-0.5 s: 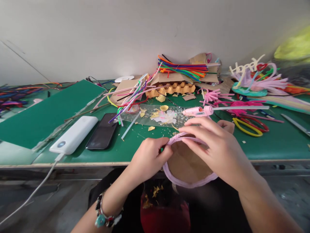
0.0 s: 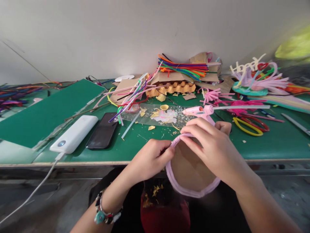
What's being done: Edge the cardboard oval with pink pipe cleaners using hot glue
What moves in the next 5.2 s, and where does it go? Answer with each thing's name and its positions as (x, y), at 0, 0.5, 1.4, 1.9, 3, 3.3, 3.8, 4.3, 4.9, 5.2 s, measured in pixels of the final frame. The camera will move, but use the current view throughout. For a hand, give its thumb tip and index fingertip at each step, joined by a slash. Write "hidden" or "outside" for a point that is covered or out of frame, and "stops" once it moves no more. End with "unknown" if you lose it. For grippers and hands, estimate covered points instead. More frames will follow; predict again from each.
cardboard oval edged with pink pipe cleaner: (191, 167) (187, 160) (183, 135) (172, 132) (173, 127) (175, 129) stops
pink hot glue gun: (202, 112) (202, 112) (202, 112) (202, 112) (235, 104) (209, 122) (201, 122) (203, 118) (210, 114) (212, 113)
left hand: (174, 147)/(169, 162) (171, 145)/(167, 158) (160, 136)/(158, 150) (149, 130)/(146, 143) (155, 128)/(155, 139) (159, 130)/(159, 142) stops
right hand: (182, 134)/(181, 136) (182, 134)/(181, 132) (190, 147)/(183, 152) (234, 119)/(226, 129) (211, 117)/(228, 122) (192, 130)/(211, 142) (194, 130)/(205, 140) (197, 128)/(206, 138) (202, 125)/(211, 133) (205, 124)/(213, 131)

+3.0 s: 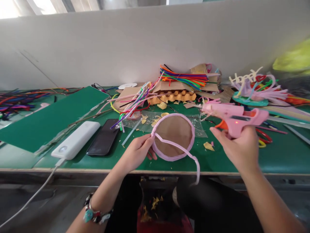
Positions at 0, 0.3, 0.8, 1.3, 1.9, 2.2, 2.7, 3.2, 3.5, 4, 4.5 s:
pink hot glue gun: (233, 116) (208, 133) (200, 132) (202, 129) (209, 125) (211, 124) (215, 122) (204, 128) (201, 132) (204, 129) (213, 123)
right hand: (211, 127)/(228, 133) (192, 140)/(211, 153) (194, 140)/(205, 151) (196, 138)/(206, 149) (202, 135)/(211, 143) (205, 134)/(213, 142) (209, 134)/(215, 139) (202, 139)/(212, 149) (201, 142)/(209, 150) (203, 139)/(212, 148) (200, 132)/(211, 140)

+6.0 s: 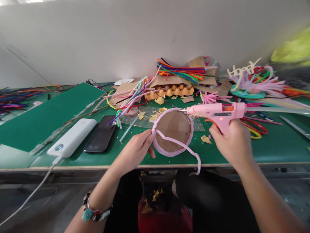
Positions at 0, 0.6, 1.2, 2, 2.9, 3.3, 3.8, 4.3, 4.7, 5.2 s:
cardboard oval edged with pink pipe cleaner: (173, 131) (170, 130) (167, 127) (164, 125) (165, 124) (164, 125) (174, 135) (179, 148) (182, 150) (181, 151)
pink hot glue gun: (219, 113) (219, 114) (216, 115) (213, 117) (205, 115) stops
left hand: (154, 135)/(153, 146) (153, 134)/(153, 144) (152, 132)/(151, 142) (149, 130)/(147, 140) (148, 130)/(145, 139) (146, 130)/(146, 138) (159, 135)/(159, 148) (163, 138)/(162, 149) (165, 140)/(164, 153) (166, 140)/(167, 151)
right hand: (213, 125)/(224, 129) (214, 126)/(224, 129) (215, 128)/(217, 126) (212, 130)/(213, 127) (202, 122)/(204, 123) (224, 124)/(220, 124) (178, 143)/(176, 137) (182, 136)/(179, 138) (184, 132)/(182, 137) (180, 135)/(177, 137)

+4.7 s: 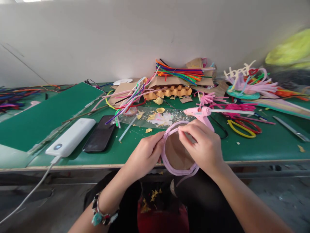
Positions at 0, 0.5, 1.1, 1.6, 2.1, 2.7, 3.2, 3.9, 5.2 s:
cardboard oval edged with pink pipe cleaner: (180, 148) (179, 149) (179, 150) (180, 150) (183, 149) (186, 154) (182, 164) (182, 159) (183, 169)
left hand: (164, 139)/(163, 151) (165, 139)/(165, 149) (165, 140)/(167, 151) (165, 142)/(170, 148) (165, 141)/(170, 148) (168, 143)/(168, 158) (171, 145)/(169, 160) (170, 147)/(165, 160) (167, 146)/(168, 156)
right hand: (182, 130)/(180, 135) (178, 134)/(176, 135) (177, 132)/(179, 136) (177, 129)/(179, 136) (185, 128)/(178, 125) (183, 130)/(180, 131) (173, 141)/(170, 142) (177, 138)/(173, 138) (171, 142)/(166, 141)

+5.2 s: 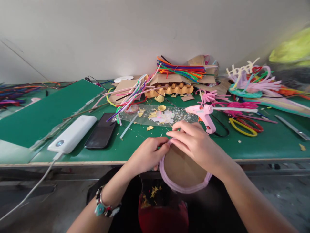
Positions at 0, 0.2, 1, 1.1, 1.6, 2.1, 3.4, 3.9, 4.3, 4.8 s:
cardboard oval edged with pink pipe cleaner: (185, 166) (184, 162) (185, 156) (185, 156) (184, 153) (186, 152) (188, 152) (189, 148) (190, 149) (192, 159)
left hand: (169, 144)/(170, 153) (166, 143)/(165, 152) (168, 143)/(166, 153) (168, 144)/(166, 153) (169, 145)/(170, 153) (174, 143)/(170, 155) (170, 144)/(167, 155) (172, 144)/(168, 157) (173, 145)/(168, 158) (173, 140)/(167, 159)
right hand: (173, 140)/(168, 139) (179, 138)/(171, 134) (183, 131)/(184, 133) (183, 130)/(185, 131) (183, 130)/(182, 127) (181, 128)/(181, 130) (188, 135)/(185, 138) (189, 129)/(190, 122) (189, 129)/(189, 125) (186, 132)/(188, 129)

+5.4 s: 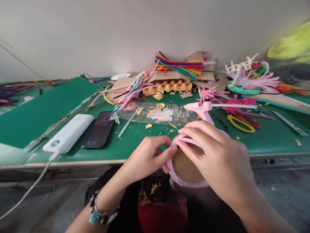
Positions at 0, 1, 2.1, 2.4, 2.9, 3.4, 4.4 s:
cardboard oval edged with pink pipe cleaner: (188, 163) (190, 152) (192, 160) (186, 166) (183, 164) (181, 162) (182, 160)
left hand: (176, 146)/(172, 156) (173, 144)/(165, 157) (176, 148)/(165, 163) (176, 148)/(170, 159) (173, 146)/(169, 160) (171, 143)/(168, 157) (167, 147)/(164, 157)
right hand: (182, 137)/(181, 134) (194, 133)/(192, 123) (186, 132)/(184, 130) (180, 139)/(176, 139) (176, 141)/(171, 144) (175, 140)/(169, 140) (178, 135)/(176, 134)

